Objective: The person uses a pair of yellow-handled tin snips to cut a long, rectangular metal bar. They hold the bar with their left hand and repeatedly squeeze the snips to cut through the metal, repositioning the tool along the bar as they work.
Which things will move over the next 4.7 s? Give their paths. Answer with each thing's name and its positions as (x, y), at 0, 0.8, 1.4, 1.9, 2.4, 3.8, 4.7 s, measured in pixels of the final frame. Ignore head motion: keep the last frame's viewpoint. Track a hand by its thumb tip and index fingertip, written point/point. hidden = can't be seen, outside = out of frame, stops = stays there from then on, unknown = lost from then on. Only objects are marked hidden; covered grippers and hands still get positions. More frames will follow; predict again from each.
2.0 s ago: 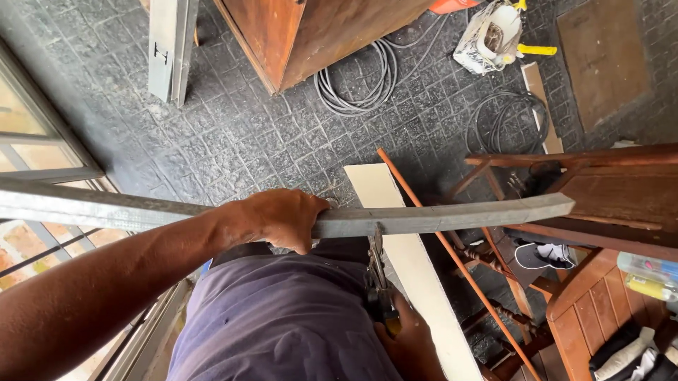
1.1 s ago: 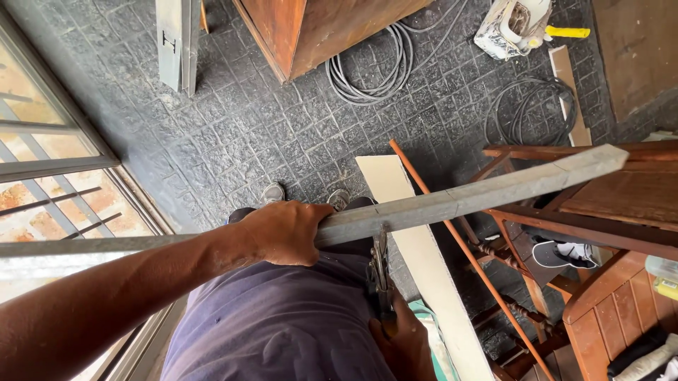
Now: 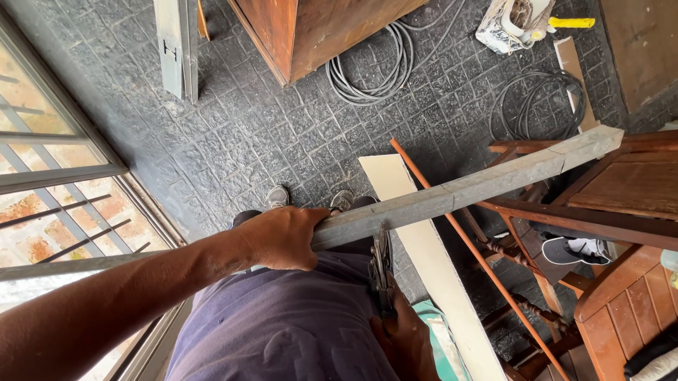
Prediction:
long gray metal bar: (323, 234) (323, 234) (307, 233) (308, 233) (303, 233) (292, 235) (300, 236)
yellow-handled tin snips: (382, 279) (380, 274) (371, 267) (369, 266) (365, 262) (353, 264) (354, 259)
left hand: (309, 261)/(328, 221) (305, 261)/(321, 237) (293, 260)/(308, 238) (298, 263)/(311, 241) (291, 261)/(305, 243) (276, 262)/(292, 233) (286, 266)/(298, 243)
right hand: (378, 323)/(389, 274) (368, 309)/(382, 269) (370, 298)/(372, 257) (372, 305)/(371, 254) (367, 300)/(365, 251) (348, 288)/(347, 262) (344, 276)/(345, 262)

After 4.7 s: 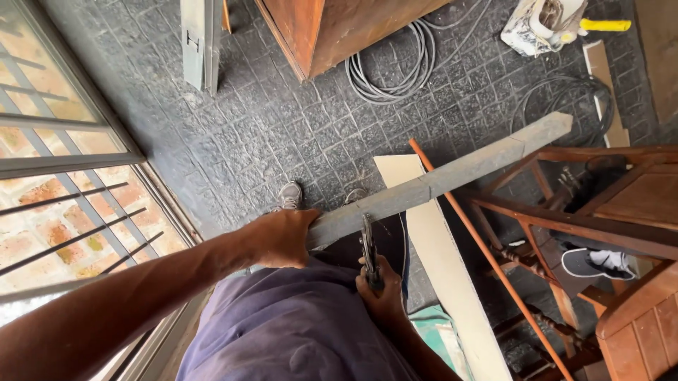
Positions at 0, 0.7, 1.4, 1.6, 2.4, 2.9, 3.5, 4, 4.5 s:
long gray metal bar: (318, 231) (339, 246) (340, 239) (342, 237) (341, 230) (334, 228) (345, 230) (343, 234) (341, 234)
yellow-handled tin snips: (370, 257) (376, 275) (381, 282) (381, 283) (377, 269) (368, 256) (387, 279) (385, 284) (381, 276)
left hand: (303, 260)/(315, 238) (332, 284)/(339, 254) (324, 271)/(338, 241) (319, 256)/(343, 222) (312, 240)/(332, 218) (310, 248)/(326, 224) (319, 243)/(336, 216) (321, 258)/(335, 233) (317, 253)/(337, 224)
right hand: (359, 275)/(360, 260) (368, 287)/(371, 272) (368, 329)/(388, 275) (373, 330)/(386, 273) (365, 295)/(370, 266) (364, 276)/(366, 263) (393, 333)/(391, 270) (389, 344)/(389, 273) (375, 321)/(385, 266)

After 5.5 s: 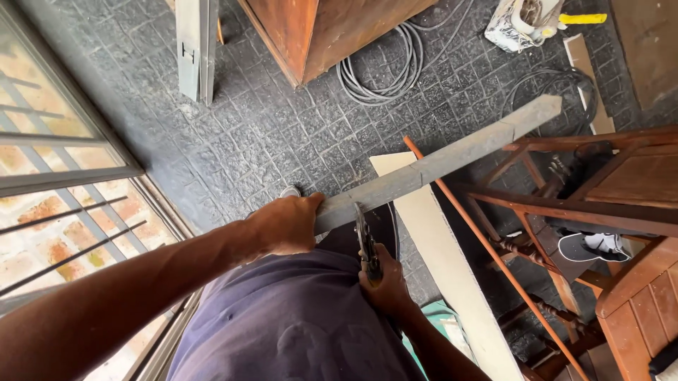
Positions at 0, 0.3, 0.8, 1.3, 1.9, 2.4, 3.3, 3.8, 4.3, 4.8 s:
long gray metal bar: (326, 215) (332, 230) (354, 186) (381, 197) (399, 193) (414, 167) (509, 139) (517, 229) (483, 211) (456, 197)
yellow-handled tin snips: (367, 250) (380, 260) (384, 273) (484, 256) (474, 258) (464, 265) (643, 234) (568, 191) (617, 198) (647, 168)
left hand: (303, 238)/(321, 214) (314, 271)/(334, 241) (336, 217)/(352, 199) (365, 219)/(389, 192) (395, 217)/(399, 191) (399, 203)/(406, 168) (535, 193)/(539, 147) (562, 261)/(538, 216) (525, 223)/(524, 199) (479, 304)/(506, 222)
right hand: (362, 272)/(362, 256) (377, 278)/(382, 255) (389, 312)/(382, 286) (494, 306)/(475, 278) (495, 315)/(474, 278) (466, 332)/(459, 290) (595, 297)/(578, 231) (555, 251)/(530, 198) (600, 257)/(571, 206) (620, 229)/(606, 180)

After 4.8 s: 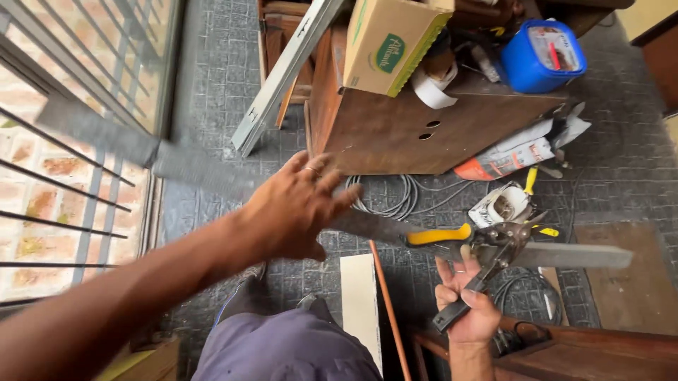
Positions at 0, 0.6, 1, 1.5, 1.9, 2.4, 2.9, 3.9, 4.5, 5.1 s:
long gray metal bar: (360, 223) (334, 255) (297, 235) (295, 236) (299, 214) (310, 225) (310, 230) (308, 239) (294, 234) (302, 232)
yellow-handled tin snips: (487, 249) (466, 275) (361, 329) (305, 298) (312, 281) (317, 285) (316, 277) (311, 294) (305, 300) (307, 293)
left hand: (328, 265)/(362, 197) (290, 252)/(307, 239) (271, 252)/(274, 234) (263, 253)/(273, 231) (280, 237)/(272, 221) (271, 243)/(281, 223) (270, 245)/(273, 234) (268, 246)/(286, 222) (258, 237)/(268, 229) (261, 245)/(270, 232)
right hand: (466, 295)/(464, 254) (428, 322)/(433, 276) (346, 376)/(349, 350) (295, 327)/(298, 326) (301, 308)/(303, 312) (309, 316)/(309, 314) (302, 307)/(304, 311) (297, 323)/(304, 323) (291, 331)/(303, 315) (290, 323)/(297, 327)

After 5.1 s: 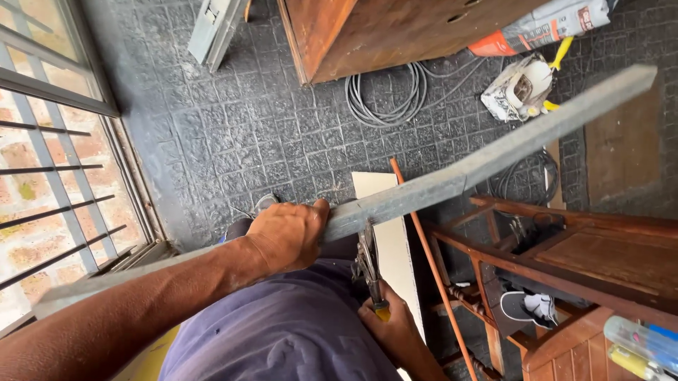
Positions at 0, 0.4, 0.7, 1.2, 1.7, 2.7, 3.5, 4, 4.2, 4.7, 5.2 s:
long gray metal bar: (355, 215) (346, 219) (343, 219) (349, 218) (349, 217) (362, 241) (339, 226) (341, 228) (338, 226) (347, 231) (348, 219)
yellow-handled tin snips: (369, 271) (364, 273) (361, 273) (366, 274) (365, 274) (386, 304) (363, 285) (359, 285) (359, 285) (372, 293) (366, 277)
left hand: (312, 242)/(314, 220) (304, 248)/(306, 226) (303, 253)/(306, 228) (311, 253)/(307, 225) (304, 249)/(310, 219) (314, 266)/(322, 242) (292, 258)/(304, 226) (292, 257)/(307, 224) (288, 257)/(304, 226) (299, 255)/(319, 215) (300, 248)/(308, 221)
right hand: (362, 308)/(368, 308) (361, 311)/(360, 288) (359, 310)/(363, 280) (362, 309)/(371, 275) (362, 307)/(374, 277) (395, 354)/(387, 306) (375, 326)/(372, 308) (358, 318)/(362, 272) (350, 314)/(366, 282) (368, 333)/(377, 310) (362, 315)/(371, 265)

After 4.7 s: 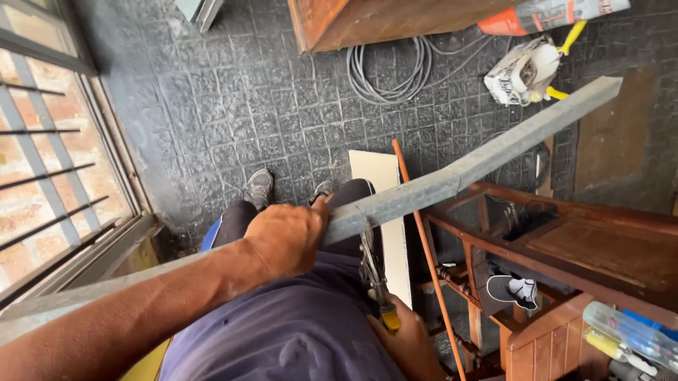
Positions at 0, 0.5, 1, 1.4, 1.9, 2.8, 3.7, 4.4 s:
long gray metal bar: (356, 217) (357, 204) (338, 198) (340, 201) (335, 197) (336, 199) (353, 207) (342, 211)
yellow-handled tin snips: (374, 277) (369, 261) (357, 254) (357, 257) (353, 259) (350, 255) (360, 260) (353, 260)
left hand: (306, 240)/(326, 198) (307, 233)/(314, 204) (289, 223)/(297, 209) (291, 223)/(299, 205) (284, 222)/(292, 204) (286, 220)/(294, 205) (313, 242)/(331, 214) (303, 249)/(323, 204)
right hand: (370, 317)/(378, 294) (364, 299)/(375, 249) (342, 293)/(363, 242) (344, 292)/(364, 245) (344, 286)/(358, 243) (340, 281)/(350, 241) (354, 288)/(361, 250) (341, 278)/(344, 253)

